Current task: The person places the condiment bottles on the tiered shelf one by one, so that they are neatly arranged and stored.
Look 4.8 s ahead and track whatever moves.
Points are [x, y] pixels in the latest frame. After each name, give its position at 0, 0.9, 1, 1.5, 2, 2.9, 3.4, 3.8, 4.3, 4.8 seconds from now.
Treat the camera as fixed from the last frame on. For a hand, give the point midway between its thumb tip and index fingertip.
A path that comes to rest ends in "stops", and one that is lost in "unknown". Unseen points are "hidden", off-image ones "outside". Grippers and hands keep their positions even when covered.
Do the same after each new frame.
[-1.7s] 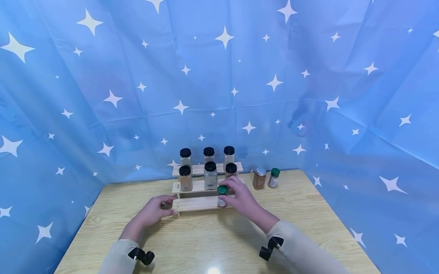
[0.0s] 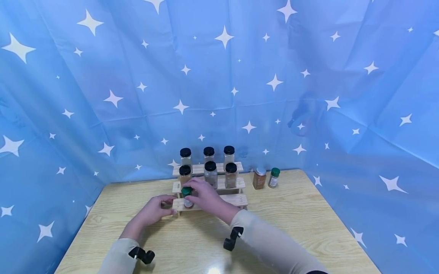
right hand: [188, 192] [189, 192] [188, 192] [188, 192] [202, 192] [262, 174] [277, 170] stops

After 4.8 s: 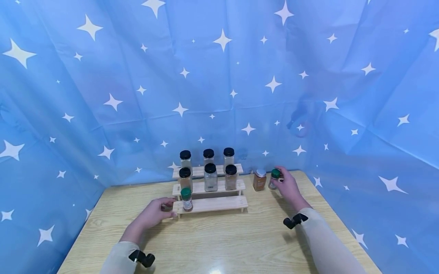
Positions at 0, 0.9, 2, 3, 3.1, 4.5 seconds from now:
small green-capped spice bottle: [274, 179] [274, 180] [256, 186] [229, 196] [227, 196] [212, 198]
right hand: [279, 173] [278, 175] [259, 181] [231, 192] [229, 193] [214, 193]

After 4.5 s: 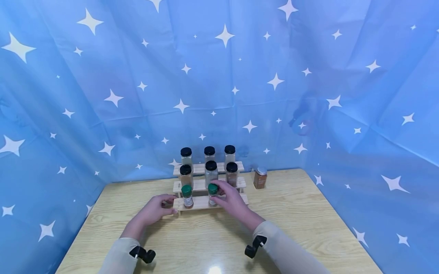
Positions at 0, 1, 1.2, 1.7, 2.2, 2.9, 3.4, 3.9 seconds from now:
right hand: [215, 191] [233, 190] [243, 188] [263, 180] [270, 176] [268, 173] stops

